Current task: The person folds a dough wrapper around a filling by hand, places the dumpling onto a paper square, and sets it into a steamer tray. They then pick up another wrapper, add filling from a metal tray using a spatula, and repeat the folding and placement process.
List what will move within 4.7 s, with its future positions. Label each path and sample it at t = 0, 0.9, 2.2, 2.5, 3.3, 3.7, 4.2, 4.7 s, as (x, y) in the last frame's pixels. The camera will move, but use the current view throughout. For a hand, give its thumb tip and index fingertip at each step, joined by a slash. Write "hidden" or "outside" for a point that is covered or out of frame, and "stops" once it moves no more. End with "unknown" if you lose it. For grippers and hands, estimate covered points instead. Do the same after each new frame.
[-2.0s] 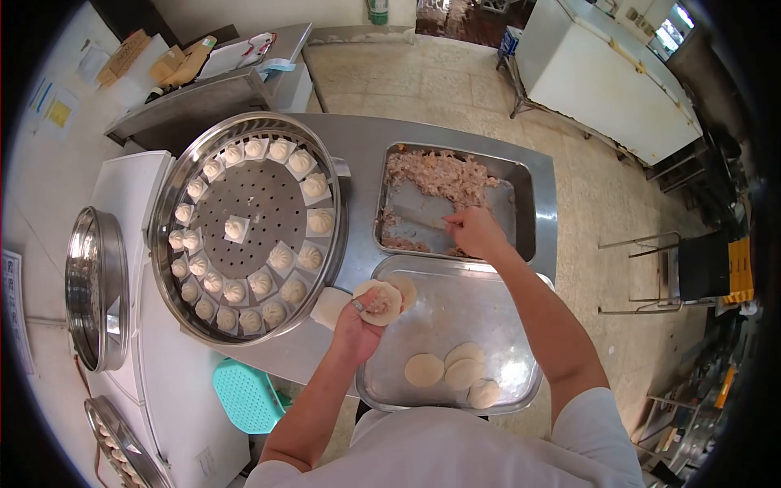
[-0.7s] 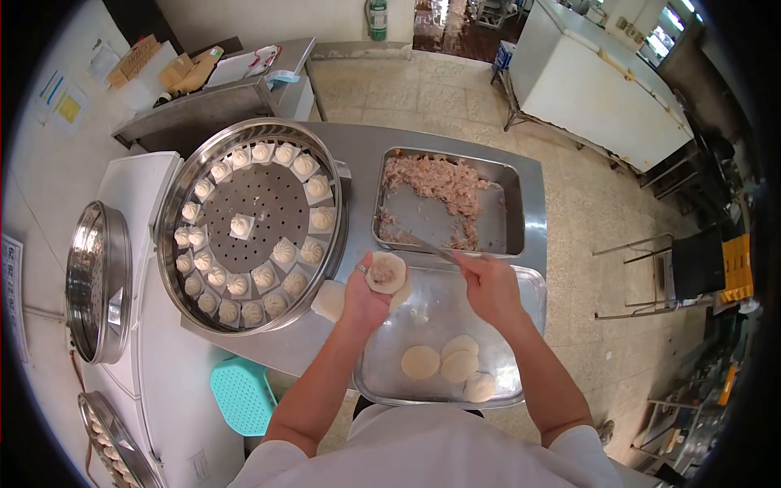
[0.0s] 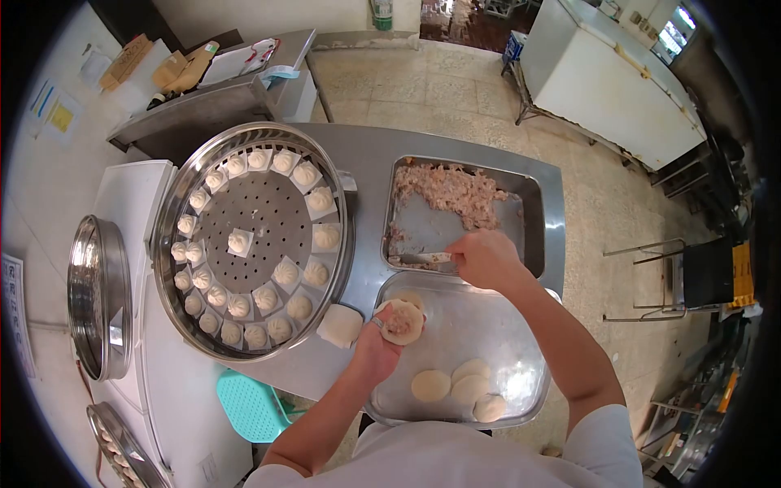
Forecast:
filled dough wrapper (dumpling): (400, 322) (389, 308) (392, 293) (393, 304) (385, 359) (389, 376) (445, 430) (472, 459)
metal spatula: (433, 257) (453, 231) (429, 296) (454, 309) (497, 257) (500, 265) stops
left hand: (384, 305)/(402, 303) (371, 291)/(388, 287) (366, 276)/(394, 273) (371, 284)/(390, 279) (382, 362)/(390, 341) (385, 371)/(396, 362) (453, 431)/(454, 415) (475, 458)/(476, 443)
right hand: (463, 259)/(451, 255) (487, 260)/(474, 243) (477, 314)/(454, 298) (484, 345)/(465, 325) (510, 296)/(509, 280) (422, 398)/(417, 391) (464, 441)/(456, 445) (493, 467)/(485, 462)

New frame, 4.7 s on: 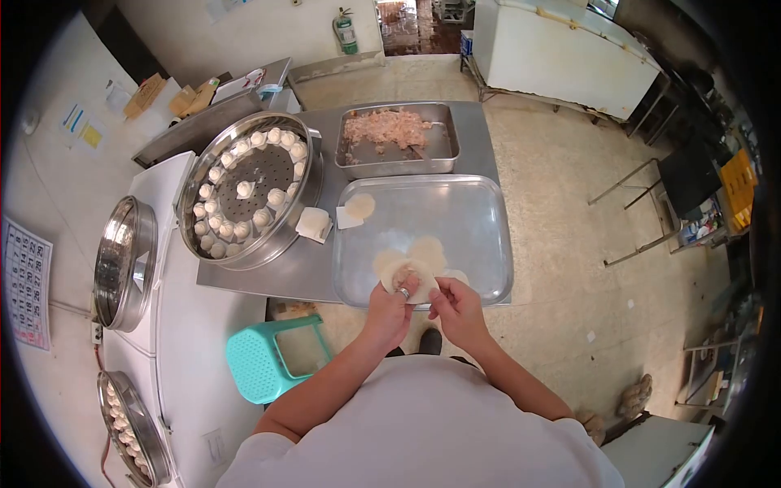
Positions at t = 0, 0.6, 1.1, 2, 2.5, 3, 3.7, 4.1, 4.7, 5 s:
filled dough wrapper (dumpling): (410, 281) (363, 268) (329, 264) (351, 271) (351, 272) (344, 266) (347, 271) (348, 274) (349, 265) (355, 263)
left hand: (412, 277)/(412, 267) (362, 263)/(368, 254) (327, 260)/(339, 255) (352, 270)/(362, 262) (355, 277)/(366, 270) (349, 265)/(358, 266) (354, 278)/(360, 277) (351, 282)/(361, 282) (350, 270)/(359, 272) (354, 267)/(371, 258)
right hand: (434, 288)/(428, 290) (385, 276)/(387, 280) (346, 266)/(345, 261) (372, 270)/(375, 272) (369, 270)/(369, 270) (361, 265)/(363, 261) (357, 270)/(361, 270) (353, 274)/(357, 273) (353, 268)/(359, 264) (359, 265)/(364, 266)

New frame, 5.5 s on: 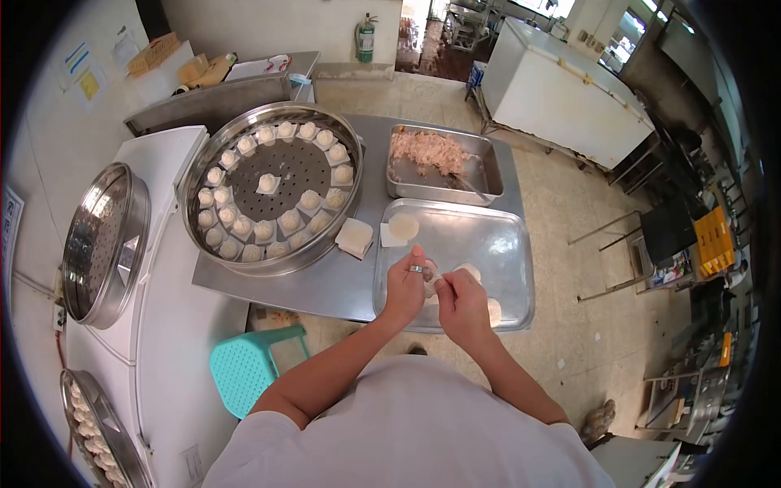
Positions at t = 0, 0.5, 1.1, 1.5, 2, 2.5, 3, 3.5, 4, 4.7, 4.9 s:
filled dough wrapper (dumpling): (431, 279) (427, 281) (426, 275) (424, 267) (420, 271) (417, 269) (416, 268) (413, 267) (416, 270) stops
left hand: (418, 249)/(431, 266) (415, 250)/(430, 273) (418, 239)/(426, 270) (407, 226)/(432, 254) (392, 231)/(423, 256) (386, 221)/(422, 262) (388, 222)/(424, 258) (383, 214)/(425, 253) (389, 218)/(428, 262) (387, 227)/(428, 264) (387, 228)/(428, 261)
right hand: (439, 283)/(442, 283) (438, 285)/(439, 284) (436, 278)/(439, 276) (439, 266)/(440, 267) (433, 270)/(434, 268) (435, 271)/(434, 268) (436, 270)/(432, 264) (430, 266)/(428, 263) (435, 269)/(428, 267) (439, 272)/(437, 271) (436, 279)/(436, 277)

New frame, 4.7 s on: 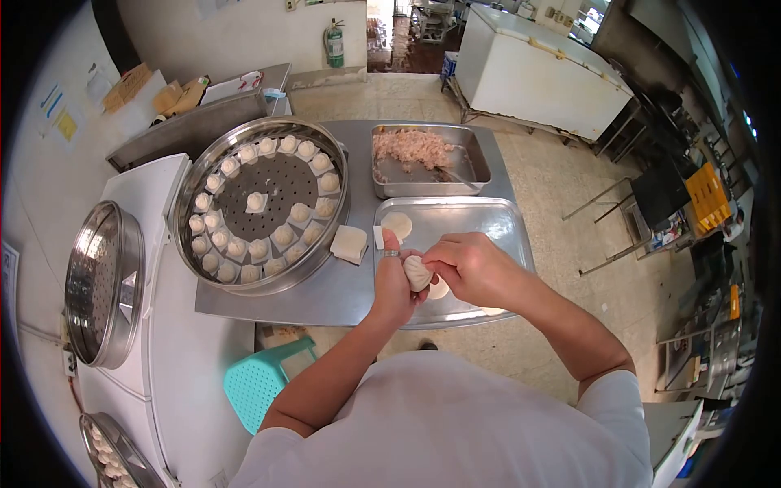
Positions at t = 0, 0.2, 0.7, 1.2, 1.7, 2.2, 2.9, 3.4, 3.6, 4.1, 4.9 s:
filled dough wrapper (dumpling): (417, 272) (417, 272) (423, 274) (423, 276) (422, 277) (424, 280) (448, 286) (500, 288) (504, 299) (507, 301) (468, 237)
left hand: (379, 230)/(425, 261) (379, 231)/(424, 258) (389, 232)/(429, 262) (384, 232)/(431, 265) (380, 234)/(431, 263) (385, 238)/(434, 264) (405, 238)/(457, 270) (466, 238)/(507, 278) (478, 249)/(520, 285) (461, 264)/(506, 274) (434, 223)/(472, 241)
right hand: (437, 268)/(434, 267) (434, 275)/(434, 273) (439, 269)/(434, 267) (438, 272)/(434, 265) (438, 267)/(437, 260) (438, 272)/(426, 259) (474, 279)/(463, 270) (538, 300)/(535, 276) (533, 311)/(540, 273) (513, 313)/(515, 281) (464, 237)/(461, 227)

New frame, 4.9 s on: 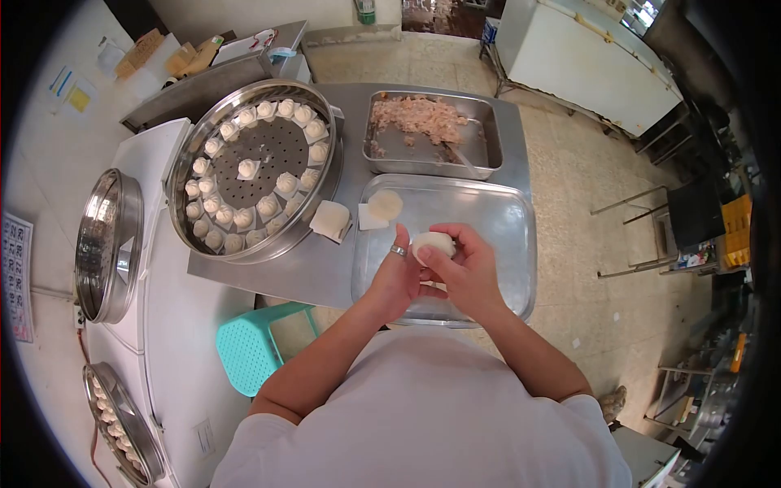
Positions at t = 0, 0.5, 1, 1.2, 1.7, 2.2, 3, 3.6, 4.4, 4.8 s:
filled dough wrapper (dumpling): (433, 248) (417, 243) (411, 191) (409, 195) (450, 249) (469, 262) (454, 260) (413, 202) (415, 214) (418, 219)
white paper square: (371, 217) (371, 217) (371, 217) (371, 217) (370, 219) (384, 217) (380, 237) (368, 217) hidden hidden
flat round dough wrapper: (384, 205) (384, 205) (384, 205) (384, 205) (384, 205) (384, 205) (384, 205) (392, 208) (393, 217) (391, 220)
left hand: (396, 223)/(449, 246) (394, 238)/(419, 246) (370, 243)/(365, 232) (364, 215)/(354, 203) (366, 214)/(364, 200) (374, 210)/(371, 205) (365, 233)/(363, 224) (355, 210)/(353, 204) (372, 200)/(369, 198) (369, 200)/(366, 200)
right hand: (425, 249)/(429, 232) (418, 228)/(407, 232) (405, 191)/(404, 183) (399, 195)/(405, 190) (443, 245)/(446, 240) (464, 259)/(465, 248) (450, 258)/(450, 250) (397, 203)/(404, 193) (396, 216)/(403, 213) (408, 218)/(409, 210)

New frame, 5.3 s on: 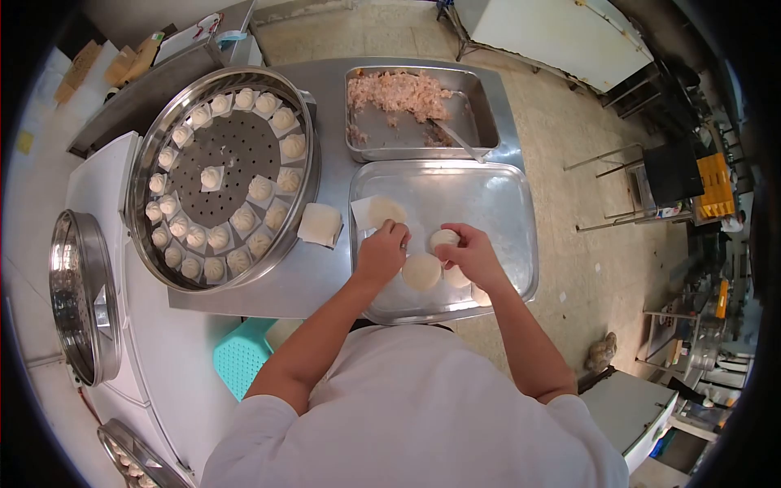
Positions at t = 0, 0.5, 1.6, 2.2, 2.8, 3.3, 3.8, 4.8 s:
filled dough wrapper (dumpling): (444, 243) (418, 246) (401, 248) (399, 257) (310, 265) (162, 183) (163, 180) (153, 181)
white paper square: hidden (379, 240) (392, 247) (390, 266) (304, 274) (164, 191) (163, 184) (153, 185)
left hand: (403, 244)/(406, 237) (381, 261)/(391, 243) (366, 259)/(375, 240) (351, 277)/(362, 271) (276, 264)/(296, 253) (152, 190)/(160, 180) (159, 241)/(155, 230) (157, 248)/(149, 235)
right hand: (439, 248)/(441, 230) (413, 254)/(418, 233) (399, 260)/(403, 235) (402, 267)/(395, 245) (316, 277)/(304, 254) (166, 188)/(159, 175) (166, 182)/(160, 176) (156, 185)/(151, 174)

